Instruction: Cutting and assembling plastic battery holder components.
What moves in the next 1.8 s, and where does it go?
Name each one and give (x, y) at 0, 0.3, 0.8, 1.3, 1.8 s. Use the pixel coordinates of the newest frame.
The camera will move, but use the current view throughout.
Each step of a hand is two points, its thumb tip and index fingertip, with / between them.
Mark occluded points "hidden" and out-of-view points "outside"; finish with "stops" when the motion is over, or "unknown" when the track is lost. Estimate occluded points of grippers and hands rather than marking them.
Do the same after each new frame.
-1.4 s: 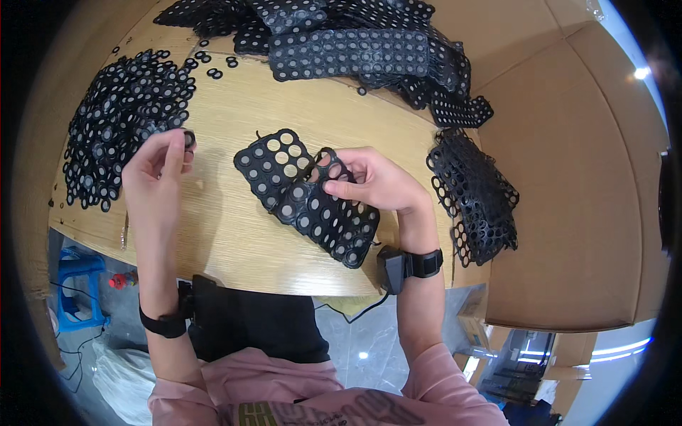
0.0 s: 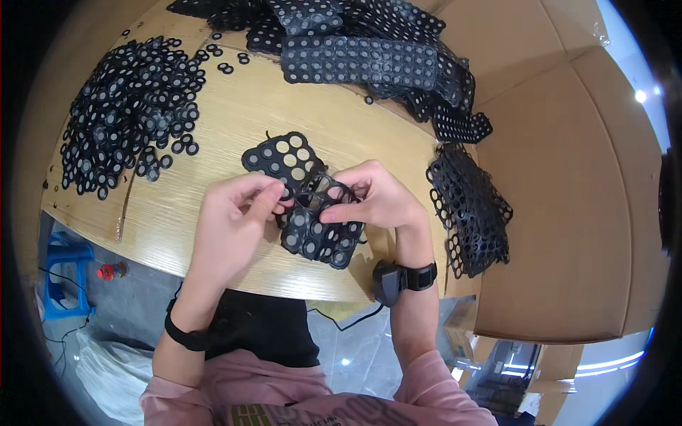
small black plastic ring: (286, 194) (184, 125) hidden hidden hidden
small black plastic ring: hidden hidden hidden (317, 210) (254, 163)
left hand: (277, 188)/(283, 192) (193, 130)/(195, 119) (312, 209)/(314, 180) (312, 216)/(309, 211) (246, 162)/(252, 157)
right hand: (323, 224)/(324, 213) (336, 216)/(329, 198) (331, 216)/(329, 198) (322, 234)/(316, 214) (333, 213)/(331, 201)

